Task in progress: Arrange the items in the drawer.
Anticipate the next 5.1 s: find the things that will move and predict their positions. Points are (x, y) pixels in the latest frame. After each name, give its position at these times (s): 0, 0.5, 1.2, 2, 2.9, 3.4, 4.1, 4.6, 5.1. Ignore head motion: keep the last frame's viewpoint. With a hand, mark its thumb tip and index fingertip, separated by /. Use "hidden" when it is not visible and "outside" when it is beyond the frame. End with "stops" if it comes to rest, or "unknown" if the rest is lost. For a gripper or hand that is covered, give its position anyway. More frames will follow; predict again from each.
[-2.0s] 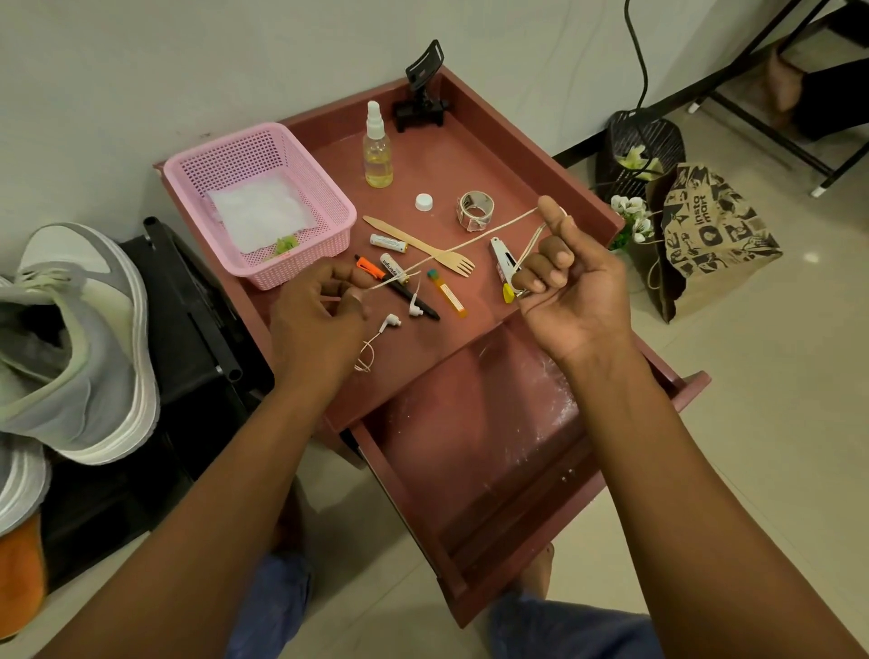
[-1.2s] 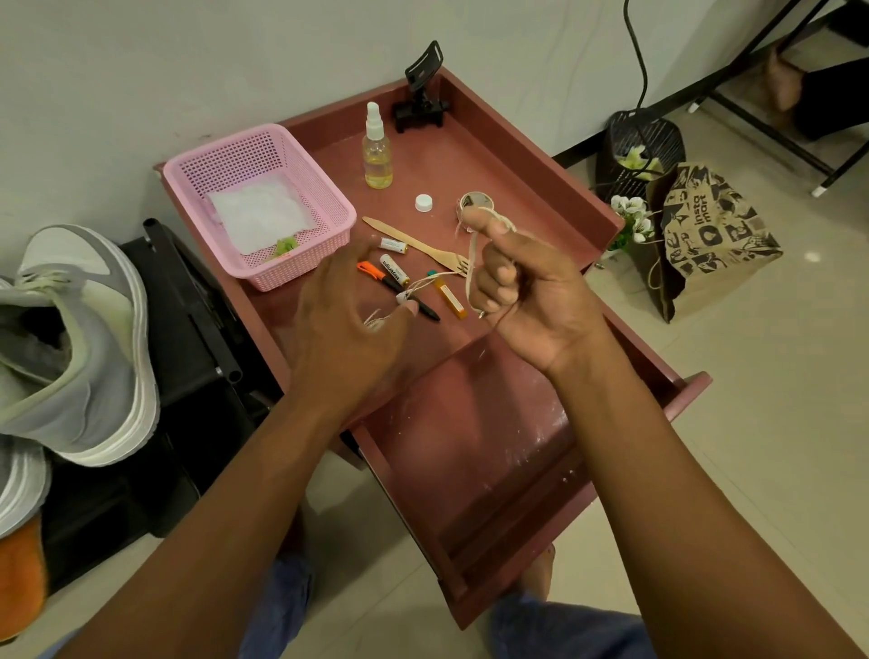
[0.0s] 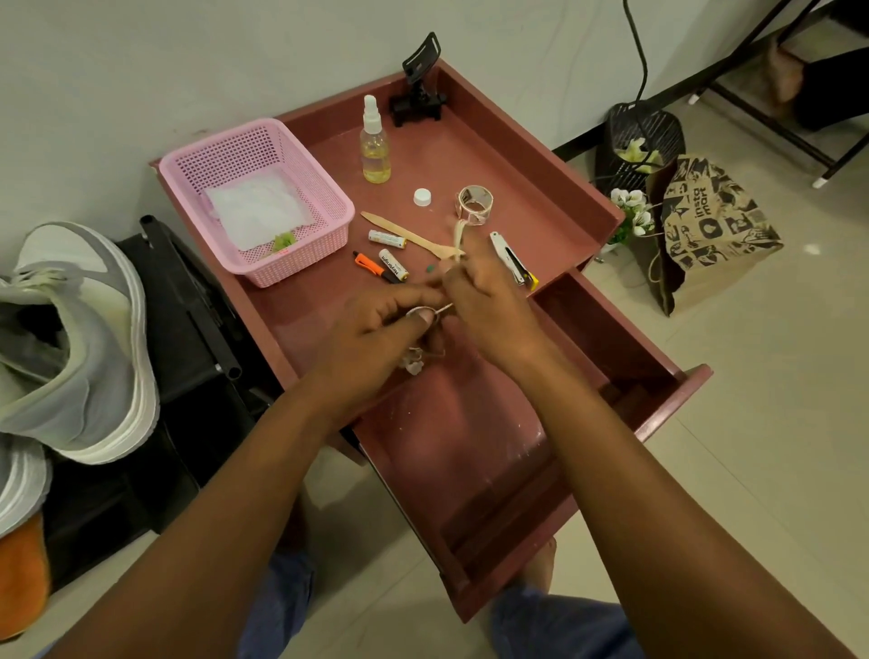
white wired earphones: (437, 310) (403, 307) (438, 275) (450, 279) (435, 290) (436, 286) (464, 282) (446, 284) (440, 275)
left hand: (426, 312)/(463, 307) (362, 275)/(389, 263) (339, 289)/(371, 281) (412, 271)/(431, 257) (411, 288)/(422, 285) (408, 278)/(423, 280) (425, 304)/(435, 275) (428, 300)/(431, 280) (403, 291)/(399, 274)
right hand: (446, 264)/(440, 232) (407, 295)/(427, 336) (482, 256)/(482, 288) (478, 247)/(477, 276) (462, 265)/(462, 294) (482, 250)/(481, 277) (498, 235)/(500, 262) (488, 240)/(493, 267) (484, 244)/(489, 270)

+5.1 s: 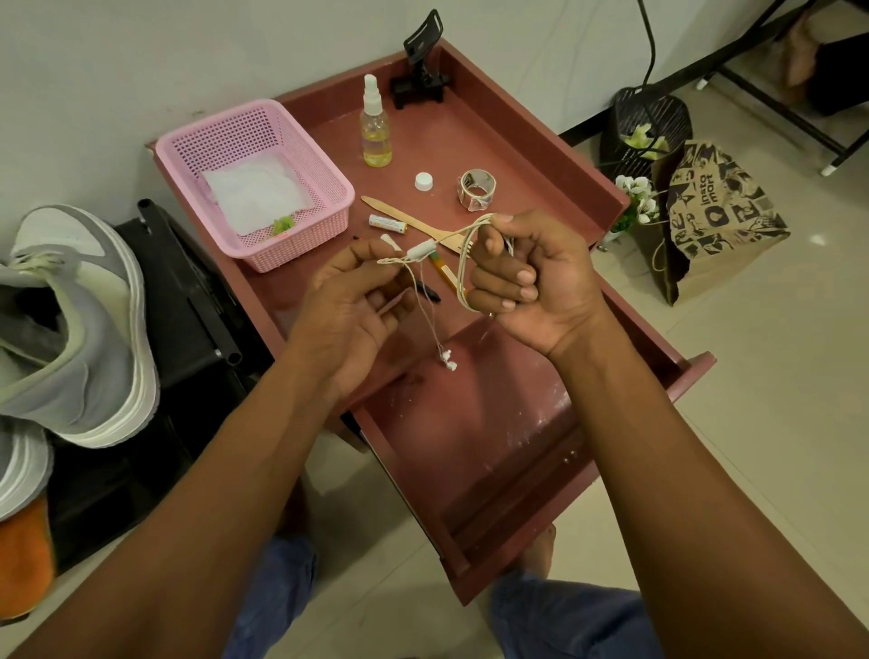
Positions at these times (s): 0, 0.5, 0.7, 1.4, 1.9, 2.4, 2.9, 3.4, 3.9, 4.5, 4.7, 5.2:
white wired earphones: (441, 258) (443, 261) (441, 260) (429, 283) (427, 306) (431, 282) (432, 285) (431, 285) (434, 286) (431, 288) (431, 289) (424, 288)
left hand: (404, 275)/(400, 257) (402, 274)/(391, 261) (400, 263)/(404, 250) (395, 265)/(401, 256) (404, 273)/(414, 267) (419, 294)/(392, 236) (434, 300)/(385, 220) (429, 300)/(386, 222) (425, 276)/(420, 272) (414, 271)/(414, 273) (413, 275)/(415, 279) (409, 275)/(414, 284)
right hand: (487, 226)/(492, 252) (492, 223)/(492, 247) (478, 227)/(478, 252) (427, 273)/(428, 288) (419, 310)/(416, 326) (427, 280)/(439, 289) (426, 283)/(436, 283) (427, 286)/(435, 287) (433, 264)/(450, 278) (424, 270)/(434, 278) (421, 274)/(433, 279) (416, 268)/(427, 276)

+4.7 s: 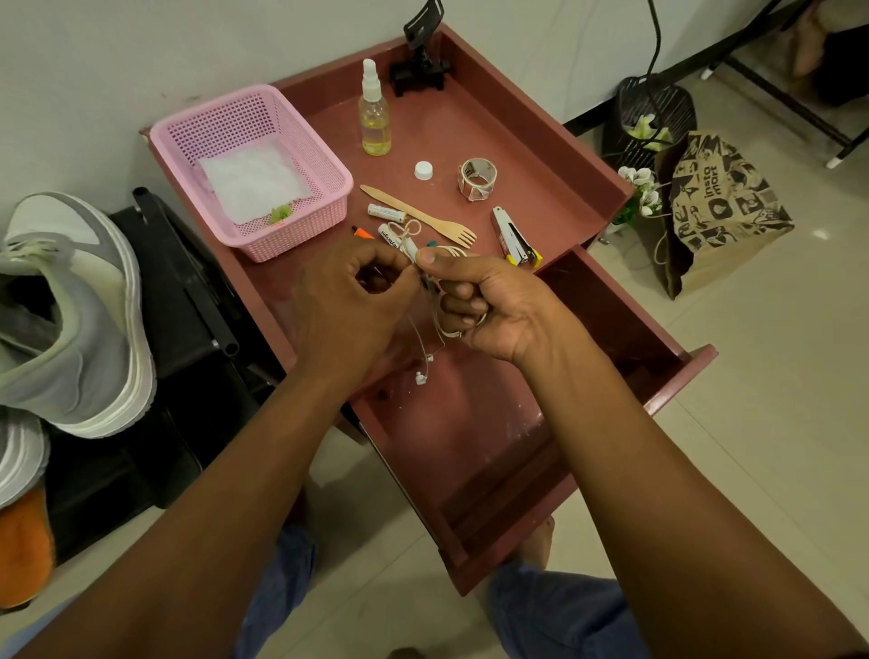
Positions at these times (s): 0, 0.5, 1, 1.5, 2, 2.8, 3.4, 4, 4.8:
white wired earphones: (429, 279) (422, 278) (422, 273) (420, 279) (432, 281) (463, 261) (442, 268) (444, 264) (420, 279)
left hand: (411, 265)/(413, 268) (407, 265)/(412, 274) (385, 256)/(392, 260) (338, 250)/(343, 251) (422, 274)/(424, 249) (460, 311)/(476, 313) (426, 272)/(424, 275) (435, 336)/(456, 323) (362, 234)/(376, 219)
right hand: (419, 263)/(432, 269) (414, 258)/(426, 266) (420, 267)/(430, 270) (429, 279)/(455, 284) (435, 268)/(446, 274) (472, 202)/(480, 234) (434, 229)/(437, 257) (441, 211)/(463, 251) (438, 220)/(409, 301)

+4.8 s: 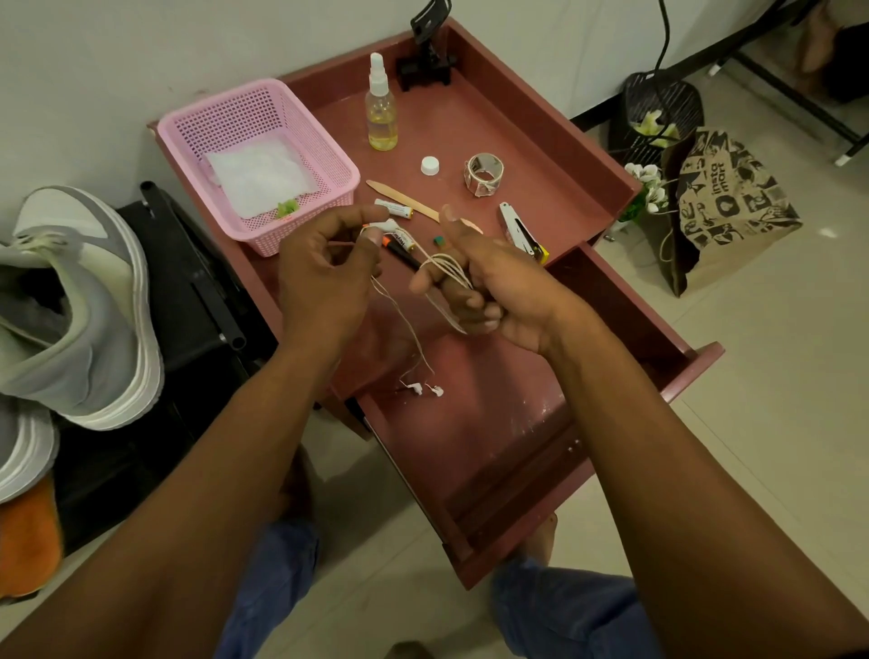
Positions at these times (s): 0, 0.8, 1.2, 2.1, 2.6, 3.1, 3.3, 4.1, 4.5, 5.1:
white wired earphones: (428, 274) (480, 221) (475, 212) (462, 195) (450, 190) (451, 220) (422, 260) (469, 209) (481, 214) (459, 305)
left hand: (370, 229)/(384, 214) (455, 297)/(474, 294) (440, 282)/(463, 292) (439, 280)/(455, 303) (445, 272)/(458, 306) (440, 267)/(449, 308) (407, 236)/(409, 286) (434, 258)/(455, 292) (457, 297)/(470, 307) (448, 307)/(440, 300)
right hand: (447, 215)/(417, 296) (494, 164)/(458, 144) (474, 174)/(443, 162) (457, 200)/(435, 180) (440, 204)/(427, 194) (438, 220)/(456, 238) (435, 220)/(471, 269) (471, 156)/(440, 153) (492, 138)/(459, 161) (432, 269)/(432, 304)

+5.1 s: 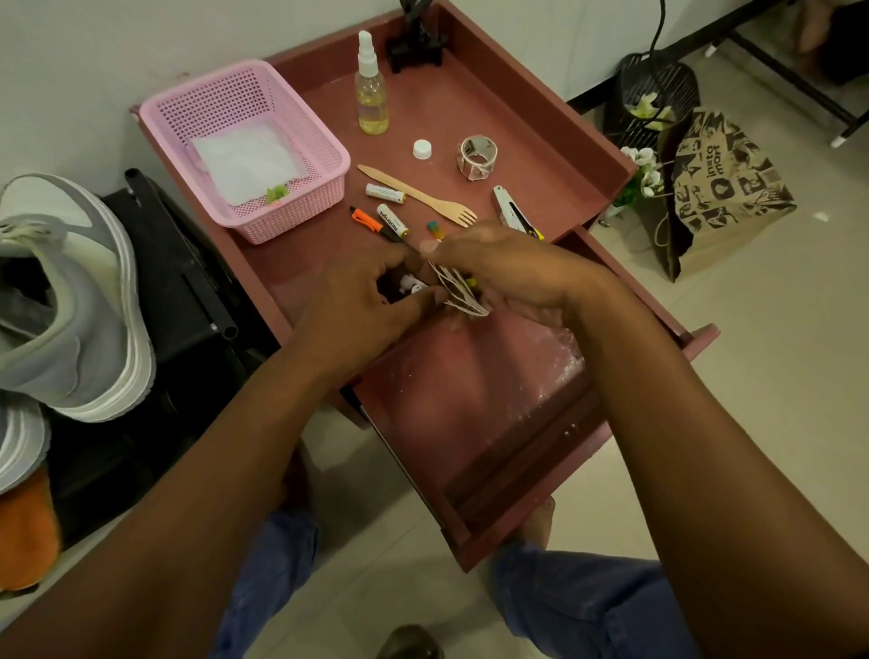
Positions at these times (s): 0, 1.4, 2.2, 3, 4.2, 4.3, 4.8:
white wired earphones: (454, 289) (459, 333) (420, 374) (403, 378) stops
small yellow tube with green cap: (436, 231) (436, 231) (436, 231) (436, 231) (436, 231) (397, 218) (358, 230)
left hand: (442, 291)/(434, 285) (454, 308)/(439, 316) (410, 256)/(416, 278) (398, 256)/(404, 277) (398, 240)/(396, 227) (393, 226)/(403, 230) (364, 245)/(377, 233)
right hand: (426, 252)/(427, 289) (467, 330)/(450, 315) (441, 362)/(425, 354) (438, 361)/(431, 354) (432, 243)/(433, 232) (412, 241)/(411, 228) (421, 264)/(416, 249)

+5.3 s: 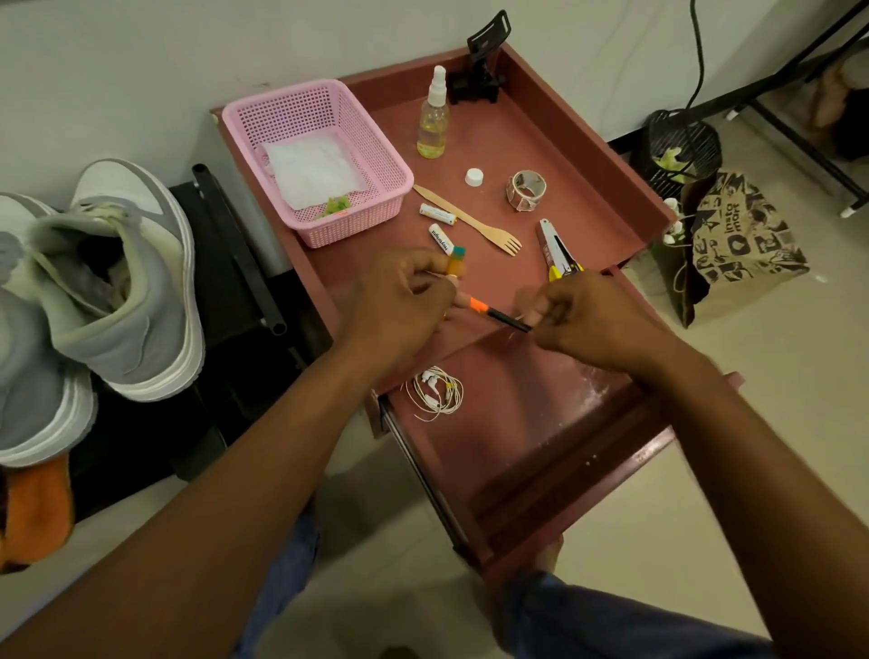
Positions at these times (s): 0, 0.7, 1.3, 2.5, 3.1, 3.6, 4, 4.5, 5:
black pen with orange cap: (492, 312) hidden hidden (505, 490) stops
small yellow tube with green cap: (454, 266) hidden hidden (483, 489) stops
white AA battery: (437, 213) (437, 213) (437, 213) (427, 209) (437, 311) (483, 330) hidden hidden hidden
white AA battery: (441, 239) (441, 239) (441, 239) (441, 239) (441, 239) (447, 240) (525, 372) (496, 471) hidden
left hand: (445, 284)/(460, 275) (509, 454)/(499, 436) (515, 457)/(505, 440) (442, 283)/(444, 255) (428, 295)/(437, 285) (497, 345)/(503, 327) (496, 455)/(506, 432) (480, 439)/(476, 422) (480, 445)/(480, 430)
right hand: (539, 341)/(532, 332) (523, 450)/(519, 441) (540, 431)/(526, 423) (433, 203)/(446, 193) (440, 285)/(437, 286) (451, 246)/(468, 243) (547, 375)/(538, 375) (498, 457)/(489, 446) (510, 453)/(494, 444)

